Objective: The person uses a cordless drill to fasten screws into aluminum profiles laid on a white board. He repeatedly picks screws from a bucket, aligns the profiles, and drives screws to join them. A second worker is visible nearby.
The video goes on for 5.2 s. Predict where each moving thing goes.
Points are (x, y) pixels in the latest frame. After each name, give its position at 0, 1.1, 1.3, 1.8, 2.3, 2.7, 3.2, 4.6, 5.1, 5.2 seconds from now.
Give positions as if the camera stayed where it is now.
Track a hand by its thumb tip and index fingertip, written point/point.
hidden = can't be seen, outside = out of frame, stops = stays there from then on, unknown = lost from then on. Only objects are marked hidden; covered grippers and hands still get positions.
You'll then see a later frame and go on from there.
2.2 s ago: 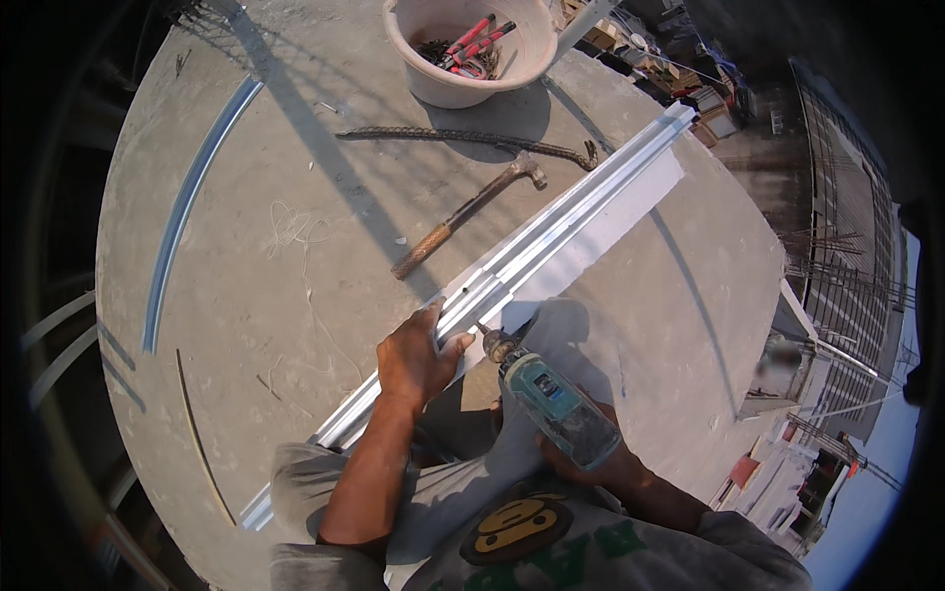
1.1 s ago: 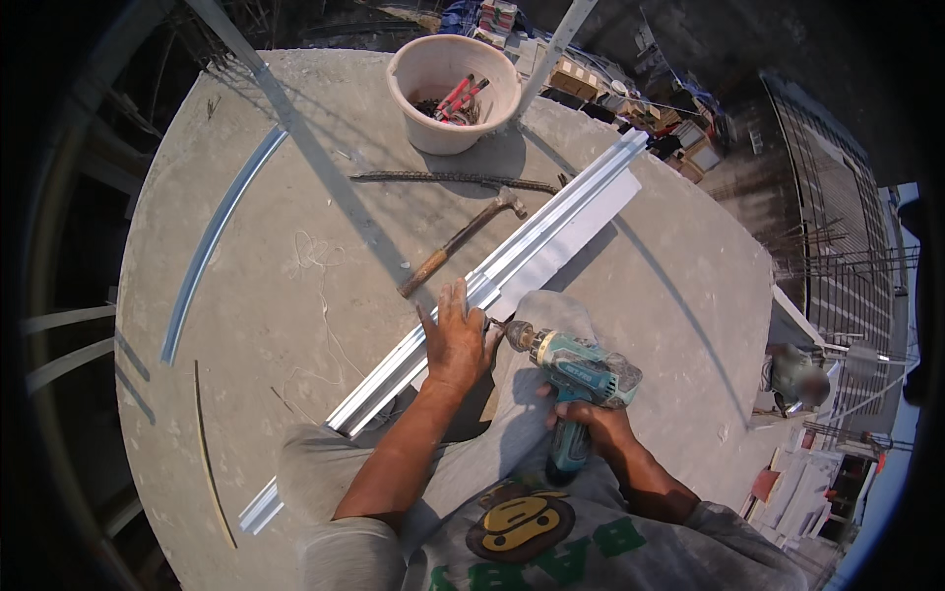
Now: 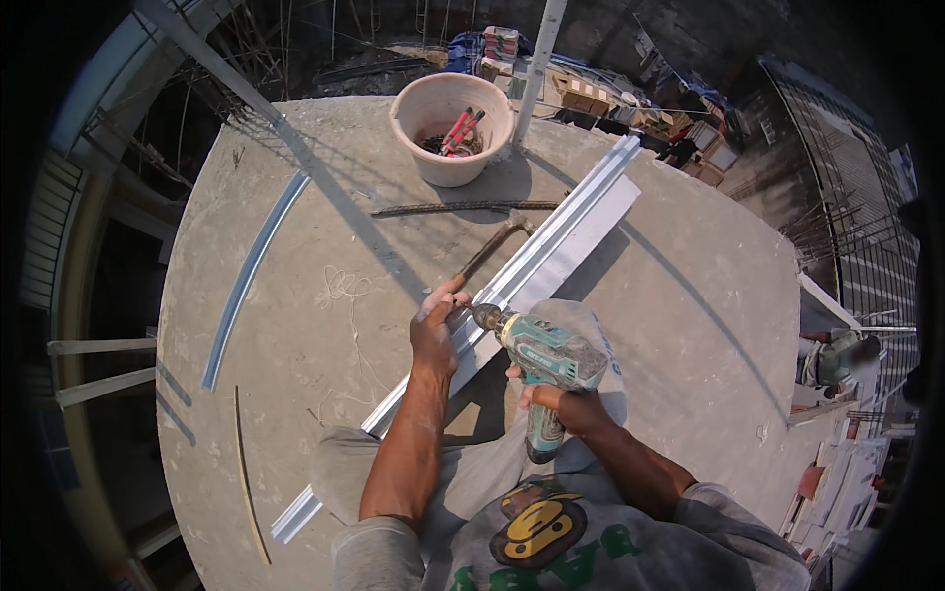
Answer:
teal cordless drill: (549, 355) (568, 372) (562, 372) (560, 375) (560, 386) (560, 388) (561, 387) (552, 359) (568, 377) (570, 376)
small dark screw: (459, 306) (483, 324) (481, 328) (481, 328) (481, 329) (480, 330) (481, 330) (469, 306) hidden hidden
left hand: (449, 296)/(453, 284) (471, 315)/(452, 305) (481, 342)/(451, 322) (480, 346)/(451, 327) (479, 349)/(451, 334) (478, 349)/(450, 331) (478, 349)/(450, 330) (478, 353)/(450, 330) (488, 348)/(460, 314) (487, 350)/(459, 317)
right hand: (530, 394)/(521, 356) (554, 411)/(545, 379) (547, 411)/(539, 383) (545, 411)/(538, 390) (540, 420)/(537, 402) (538, 419)/(536, 406) (538, 420)/(537, 405) (530, 399)/(524, 374) (551, 414)/(545, 389) (552, 414)/(545, 388)

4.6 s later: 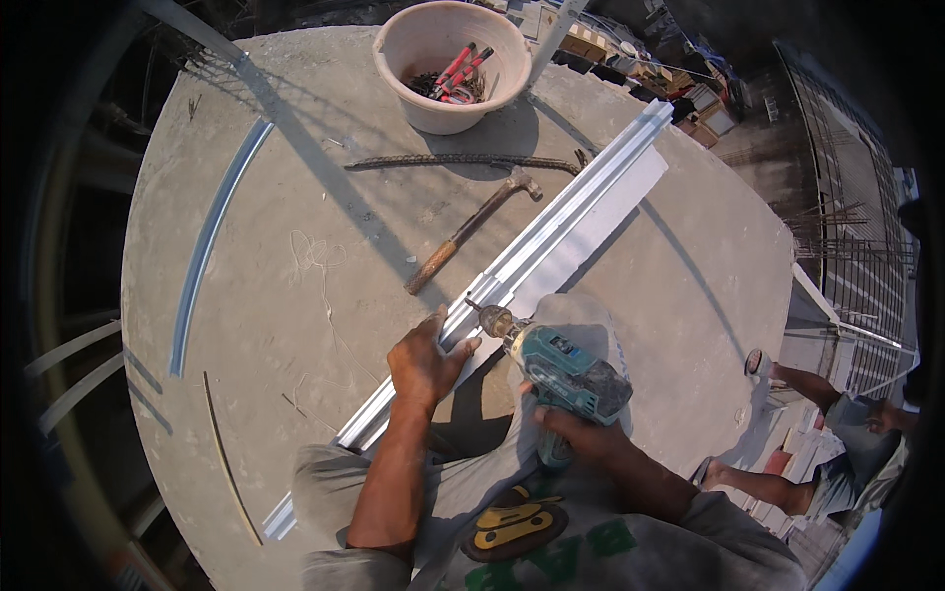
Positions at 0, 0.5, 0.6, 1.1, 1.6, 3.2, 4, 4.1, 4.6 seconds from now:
teal cordless drill: (565, 371) (578, 386) (580, 385) (583, 390) (580, 398) (537, 423) (554, 388) (553, 379) (562, 338)
long joined aluminum profile: (492, 285) (490, 291) (491, 290) (494, 287) (491, 293) (491, 293) (491, 293) (488, 289) (473, 309)
small dark screw: hidden hidden hidden hidden hidden (475, 336) (474, 322) (470, 320) (465, 319)
left hand: (473, 345)/(439, 314) (485, 341)/(453, 298) (483, 342)/(451, 301) (476, 328)/(467, 315) (461, 323)/(449, 321) (463, 329)/(473, 330) (467, 316)/(453, 309) (466, 316)/(456, 311) (478, 325)/(465, 307)
right hand: (538, 417)/(531, 386) (557, 426)/(551, 397) (558, 425)/(552, 396) (559, 431)/(555, 396) (557, 439)/(552, 406) (526, 463)/(536, 411) (543, 429)/(546, 383) (543, 420)/(543, 375) (564, 393)/(555, 359)

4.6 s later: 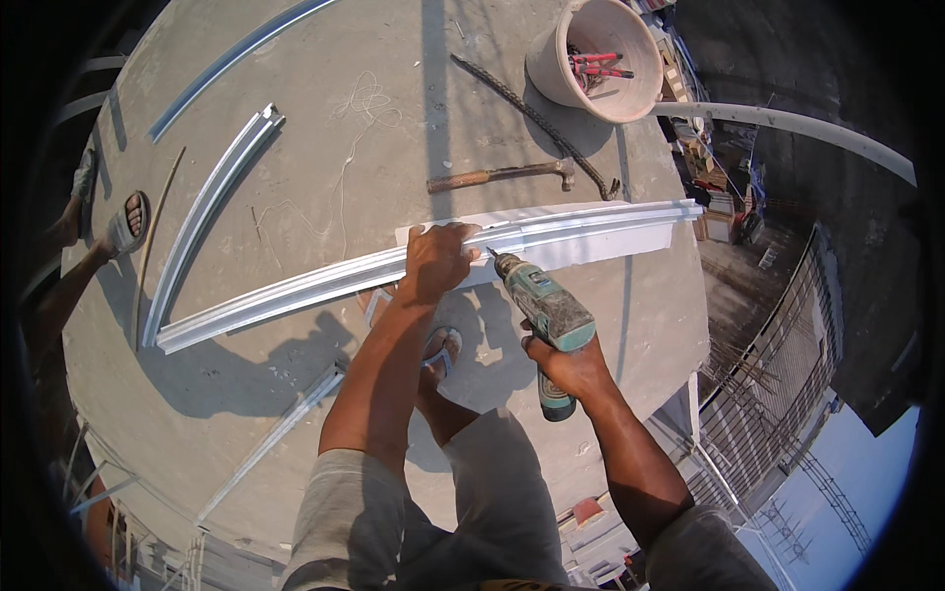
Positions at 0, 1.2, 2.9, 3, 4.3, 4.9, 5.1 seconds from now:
teal cordless drill: (548, 307) (534, 312) (534, 353) (529, 350) (506, 346) (566, 298) (586, 262)
long joined aluminum profile: (480, 239) (472, 250) (482, 260) stops
small dark screw: (487, 248) (483, 247) (478, 259) (475, 253) (462, 254) hidden hidden
left hand: (476, 253)/(472, 232) (480, 254)/(471, 233) (487, 271)/(505, 282) (492, 282)/(509, 299) (480, 288)/(494, 312) (426, 314)/(442, 322) (448, 284)/(462, 301)
right hand: (529, 345)/(531, 317) (546, 342)/(543, 285) (554, 339)/(533, 302) (546, 332)/(528, 301) (515, 325)/(504, 302) (581, 315)/(563, 267) (592, 297)/(584, 249)

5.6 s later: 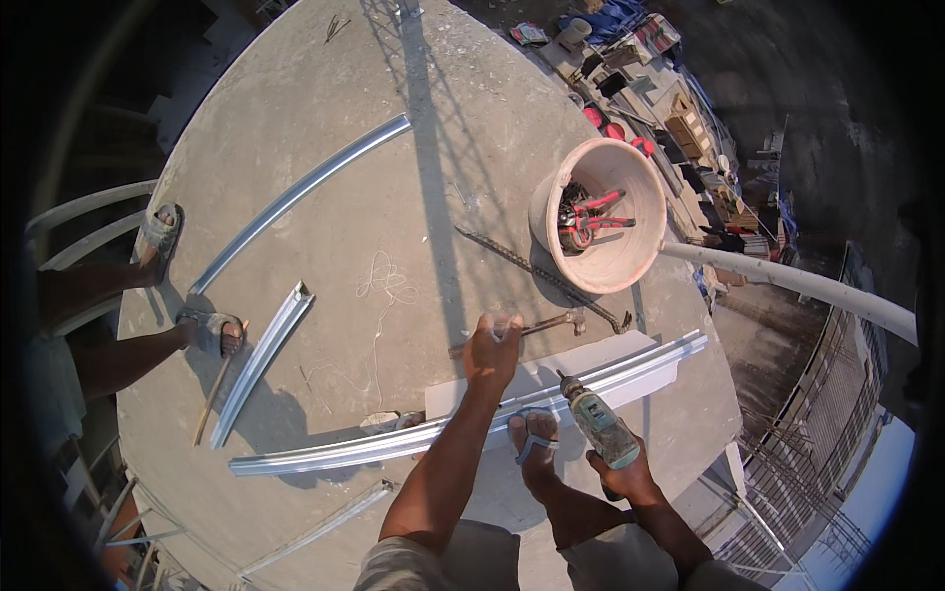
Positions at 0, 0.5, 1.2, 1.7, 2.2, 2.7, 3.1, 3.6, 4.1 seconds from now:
teal cordless drill: (601, 426) (623, 432) (632, 420) (642, 426) (634, 419) (632, 439) (576, 487) (544, 507) (544, 506)
pale pink plastic bucket: (600, 216) (586, 231) (541, 241) stops
small dark screw: hidden hidden hidden hidden hidden (522, 285) (483, 414) (473, 436) (476, 436)
left hand: (521, 318)/(502, 322) (526, 264)/(509, 253) (520, 229)/(518, 224) (504, 216)/(501, 215) (511, 213)/(507, 216) (516, 276)/(515, 277) (475, 405)/(467, 397) (467, 429)/(462, 417) (470, 432)/(472, 424)
right hand: (586, 459)/(595, 424) (603, 462)/(609, 442) (615, 449)/(623, 425) (627, 450)/(637, 416) (618, 448)/(626, 418) (609, 469)/(609, 436) (576, 513)/(572, 463) (549, 522)/(541, 478) (551, 521)/(540, 473)

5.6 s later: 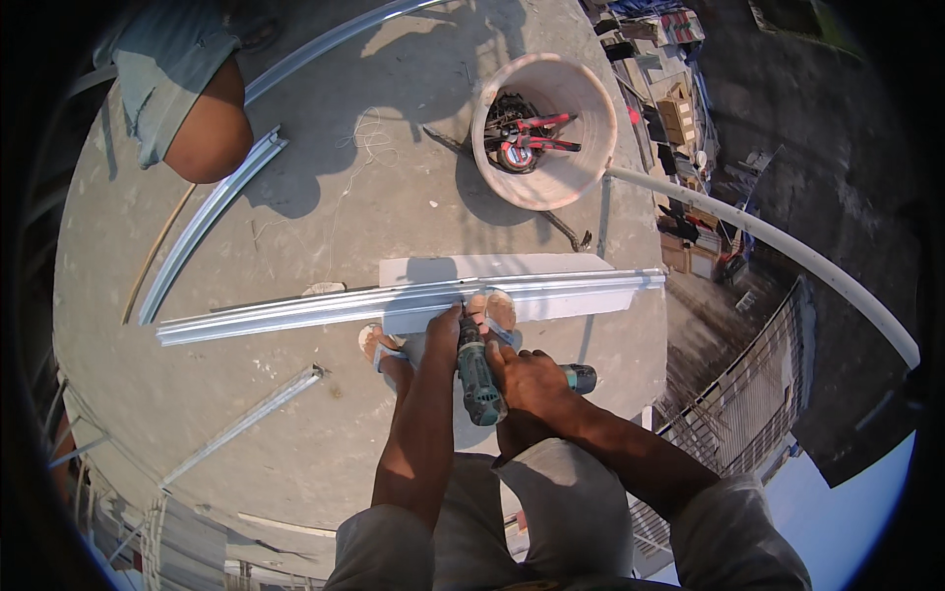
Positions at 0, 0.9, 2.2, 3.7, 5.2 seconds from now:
teal cordless drill: (480, 378) (481, 385) (480, 386) (476, 376) (599, 322)
left hand: (458, 304)/(469, 309) (476, 309)/(482, 327) (474, 311)/(478, 323) (443, 287)/(473, 307) (502, 105)/(496, 99)
right hand: (502, 378)/(494, 350) (503, 383)/(492, 343) (501, 378)/(493, 346) (501, 372)/(488, 335) (583, 347)/(585, 325)

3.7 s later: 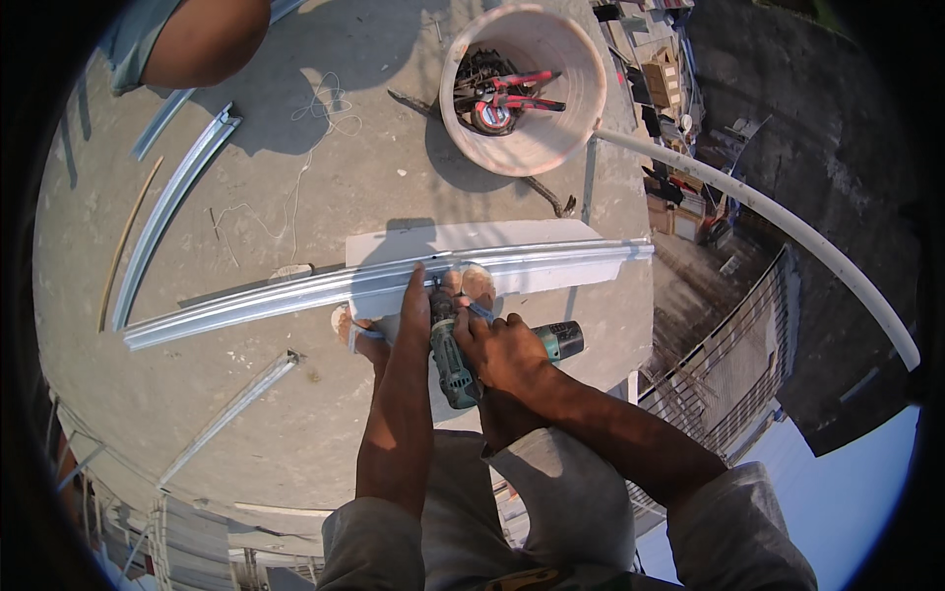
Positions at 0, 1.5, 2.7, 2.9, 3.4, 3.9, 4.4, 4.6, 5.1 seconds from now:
teal cordless drill: (453, 361) (586, 298) (497, 361) (487, 362) (435, 392) (419, 380) (413, 370) (409, 375) (404, 371)
small dark screw: hidden hidden (395, 259) (395, 263) (397, 291) (386, 290) (377, 288) stops
left hand: (415, 262)/(449, 282) (476, 62)/(469, 56) (379, 245)/(393, 249) (381, 246)/(395, 254) (389, 287)/(402, 295) (380, 290)/(394, 292) (381, 291)/(395, 296) (391, 320)/(405, 321) (394, 313)/(409, 322)
right hand: (480, 355)/(465, 315) (569, 327)/(571, 301) (489, 378)/(488, 328) (482, 387)/(481, 323) (465, 395)/(444, 341) (451, 393)/(429, 334) (441, 382)/(418, 331) (433, 376)/(411, 334) (422, 362)/(409, 329)

